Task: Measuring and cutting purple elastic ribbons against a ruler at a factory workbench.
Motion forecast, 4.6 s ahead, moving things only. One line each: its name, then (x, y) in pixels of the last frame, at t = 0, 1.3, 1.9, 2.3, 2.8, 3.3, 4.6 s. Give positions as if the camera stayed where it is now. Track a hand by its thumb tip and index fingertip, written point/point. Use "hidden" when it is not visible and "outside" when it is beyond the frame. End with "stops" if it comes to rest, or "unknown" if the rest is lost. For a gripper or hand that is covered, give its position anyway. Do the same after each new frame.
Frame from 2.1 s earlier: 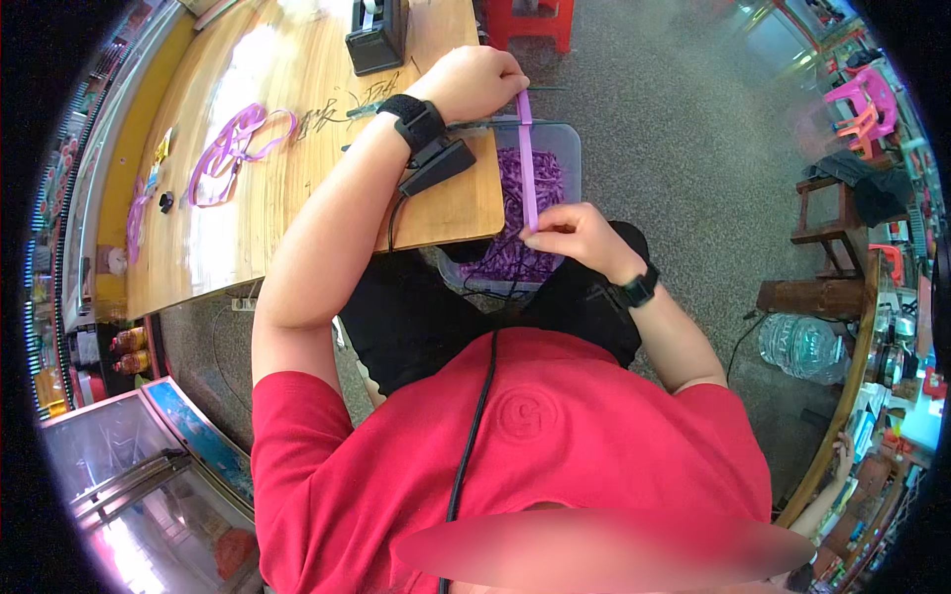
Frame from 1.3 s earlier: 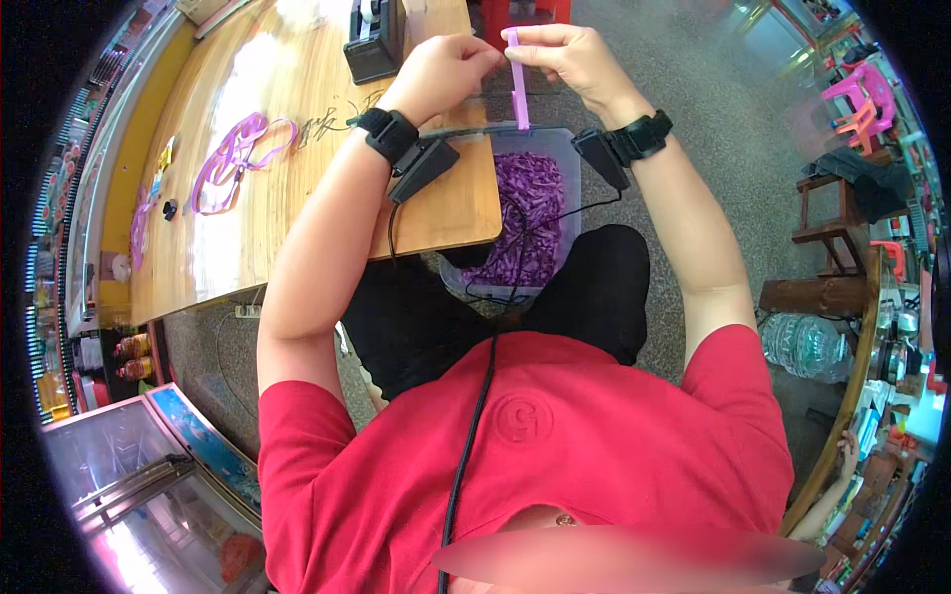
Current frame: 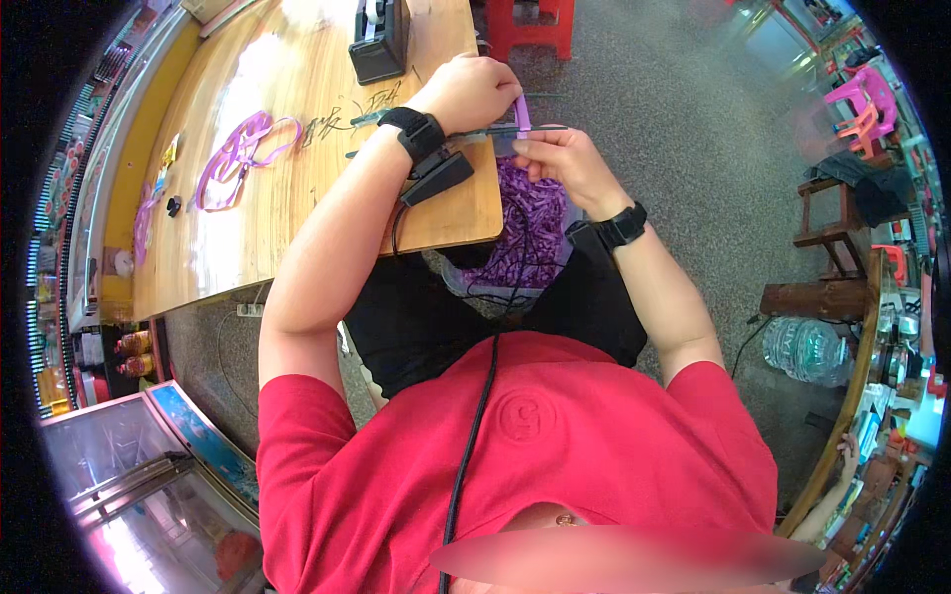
small piece of clear tape: hidden (383, 26) (366, 18) (405, 50) (525, 101) (525, 109) hidden
left hand: (513, 90)/(509, 88) (534, 131)/(528, 154) (530, 134)/(533, 164) (531, 137)/(535, 162) (529, 140)/(524, 163) (528, 138)/(533, 145) (524, 138)/(525, 146)
right hand: (522, 144)/(517, 148) (387, 22)/(393, 28) (371, 21)/(377, 29) (409, 53)/(420, 61) (530, 104)/(536, 102) (533, 108)/(532, 104) (565, 107)/(531, 111)

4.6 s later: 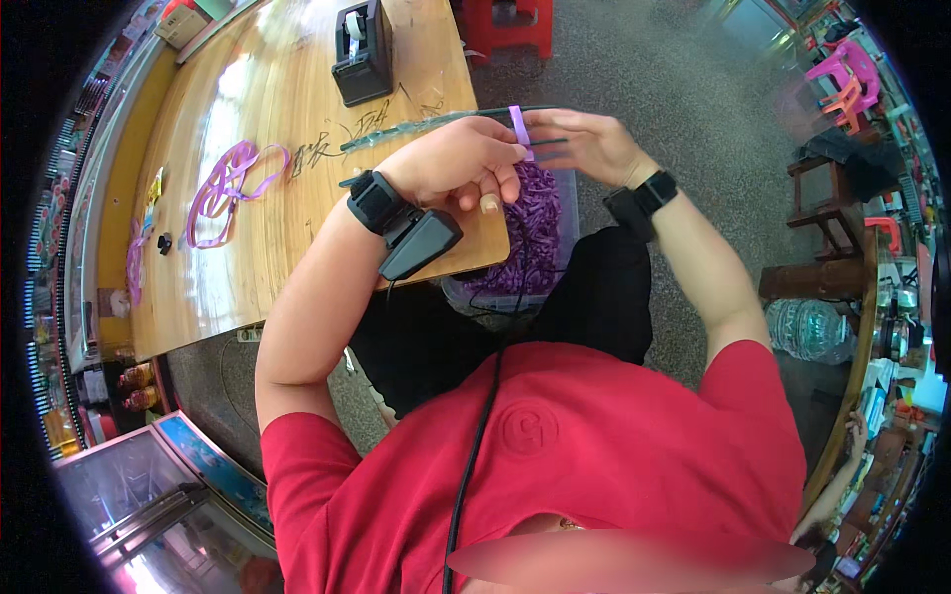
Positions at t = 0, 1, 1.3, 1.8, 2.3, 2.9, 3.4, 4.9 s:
purple satin ribbon: (520, 129) (521, 132) (519, 133) (520, 131) (580, 125) hidden hidden hidden
purple satin ribbon: (251, 175) (251, 175) (251, 175) (251, 175) (251, 175) (262, 191) (502, 140) (531, 99)
left hand: (522, 154)/(523, 161) (522, 150)/(525, 161) (519, 150)/(522, 158) (522, 149)/(525, 158) (369, 136)/(376, 124) (259, 113)/(286, 126) (471, 160)/(487, 165) (563, 161)/(569, 153)
right hand: (560, 115)/(525, 120) (516, 130)/(489, 138) (536, 96)/(498, 120) (529, 114)/(501, 128) (591, 114)/(570, 109) (603, 103)/(603, 85) (541, 131)/(526, 110) (531, 95)/(515, 85)

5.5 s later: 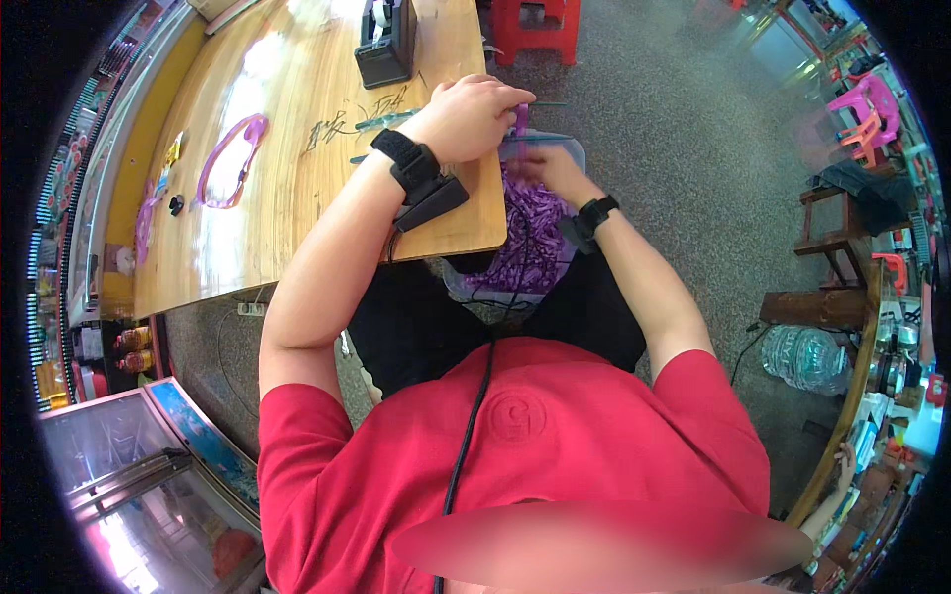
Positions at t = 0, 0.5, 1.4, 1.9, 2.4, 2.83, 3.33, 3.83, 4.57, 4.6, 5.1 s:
purple satin ribbon: (520, 131) (528, 186) (523, 214) (522, 214) (520, 212) (522, 217) (523, 222) (524, 236) (535, 250) (535, 251) (524, 60)
left hand: (504, 114)/(527, 95) (503, 113)/(525, 94) (524, 287)/(521, 276) (526, 272)/(522, 275) (529, 281)/(517, 281) (528, 304)/(516, 306) (528, 329)/(524, 333) (526, 345)/(529, 351) (517, 399)/(549, 366) (515, 405)/(549, 369) (470, 141)/(475, 61)
right hand: (513, 164)/(508, 164) (527, 240)/(520, 250) (523, 300)/(516, 306) (522, 300)/(515, 306) (518, 216)/(519, 211) (521, 156)/(515, 157) (515, 159)/(510, 168) (518, 167)/(513, 180) (556, 266)/(528, 260) (556, 266)/(528, 262) (534, 26)/(514, 15)

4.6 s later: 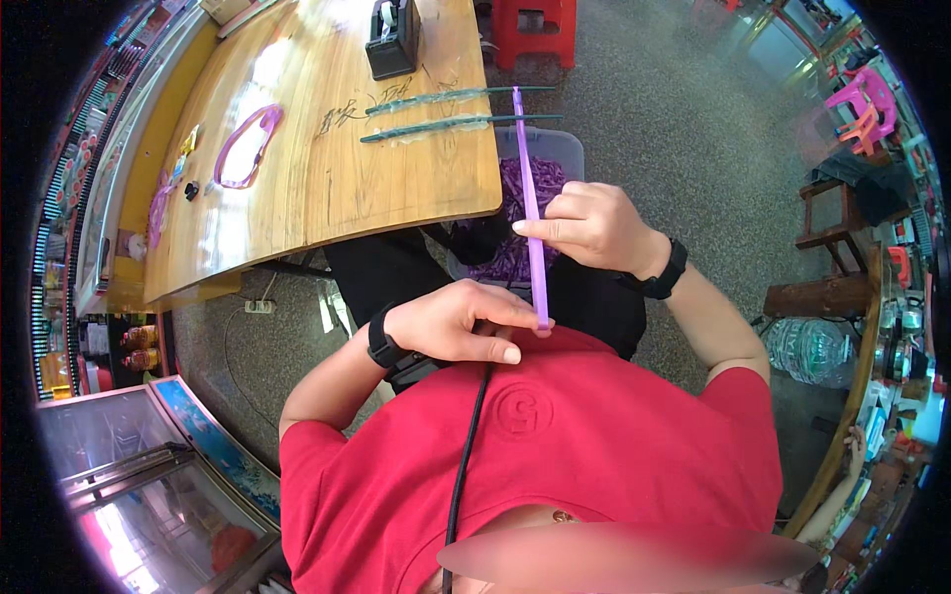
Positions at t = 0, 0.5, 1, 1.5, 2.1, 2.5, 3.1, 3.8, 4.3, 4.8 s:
purple satin ribbon: (530, 211) (519, 50) (528, 187) (529, 196) (522, 194) (538, 175) (558, 294) (535, 306) (471, 304) (457, 354)
left hand: (513, 361)/(547, 326) (468, 101)/(472, 41) (490, 212)/(503, 206) (500, 230)/(504, 223) (523, 221)/(533, 226) (533, 237)/(528, 224) (532, 230)/(522, 220) (484, 251)/(483, 260) (468, 279)/(450, 294) (444, 282)/(448, 300)
right hand: (553, 231)/(525, 223) (526, 19)/(509, 11) (539, 241)/(526, 235) (544, 222)/(525, 218) (551, 233)/(534, 228) (540, 112)/(534, 110) (544, 237)/(545, 229) (513, 253)/(507, 245) (493, 272)/(487, 262) (466, 284)/(464, 279)

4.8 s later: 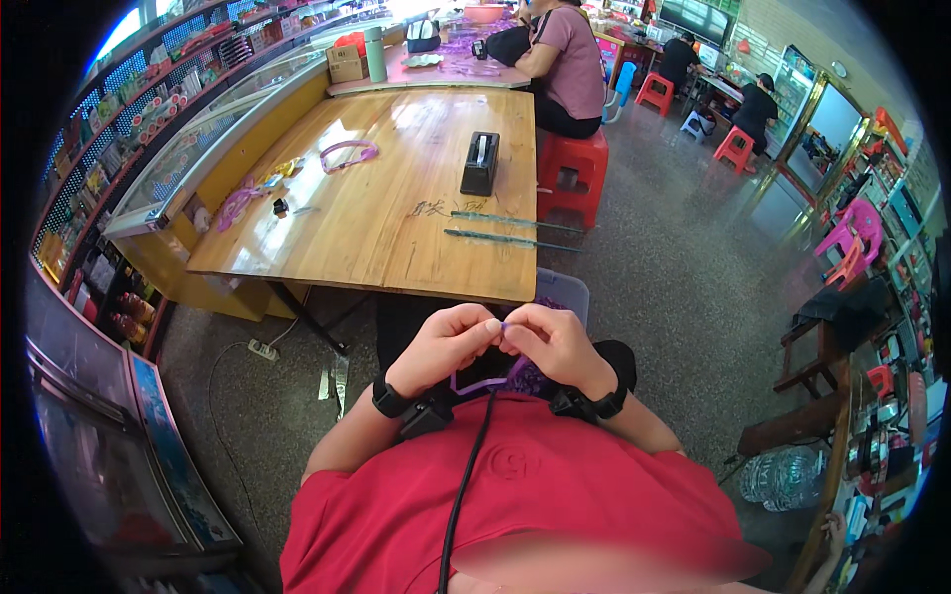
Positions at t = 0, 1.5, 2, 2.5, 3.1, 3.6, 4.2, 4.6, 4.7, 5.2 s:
purple satin ribbon: (489, 382) (487, 307) (493, 337) (483, 361) (517, 364) (511, 369) (511, 368) (511, 367) (511, 370) (562, 308)
left hand: (497, 325)/(492, 342) (428, 266)/(444, 279) (223, 312)/(230, 328) (253, 299)/(264, 299) (508, 304)/(510, 296) (507, 306)/(509, 299) (510, 318)/(508, 313) (508, 322)/(507, 319) (512, 321)/(511, 321) (535, 299)/(536, 287)
right hand: (510, 331)/(506, 332) (511, 302)/(504, 322) (651, 328)/(647, 347) (665, 289)/(653, 295) (538, 303)/(534, 290) (535, 305)/(534, 292) (537, 316)/(530, 305) (534, 324)/(526, 312) (536, 323)/(529, 312) (587, 282)/(591, 281)

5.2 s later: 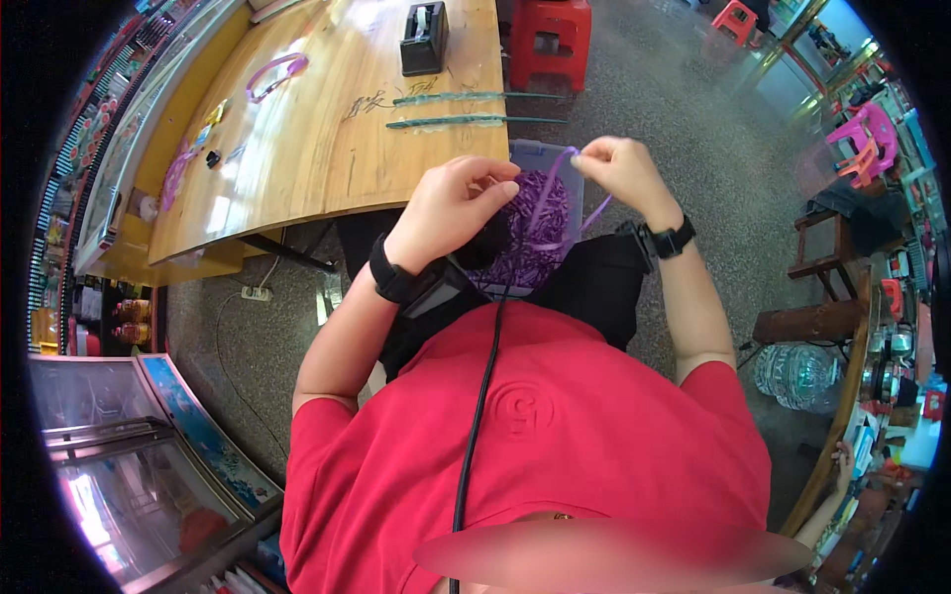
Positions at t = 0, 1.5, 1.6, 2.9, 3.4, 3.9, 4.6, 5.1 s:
purple satin ribbon: (550, 193) (526, 141) (527, 140) (528, 192) (527, 193) (525, 192) (524, 199) (522, 191)
left hand: (509, 191)/(511, 174) (527, 100)/(530, 98) (526, 101)/(529, 99) (527, 251)/(519, 251) (520, 251)/(514, 255) (512, 262)/(515, 261) (526, 266)/(518, 272) (521, 268)/(510, 268)
right hand: (578, 160)/(584, 158) (545, 114)/(547, 101) (541, 113)/(542, 99) (511, 277)/(510, 284) (510, 274)/(509, 283) (513, 254)/(516, 266) (510, 279)/(512, 291) (530, 206)/(521, 211)

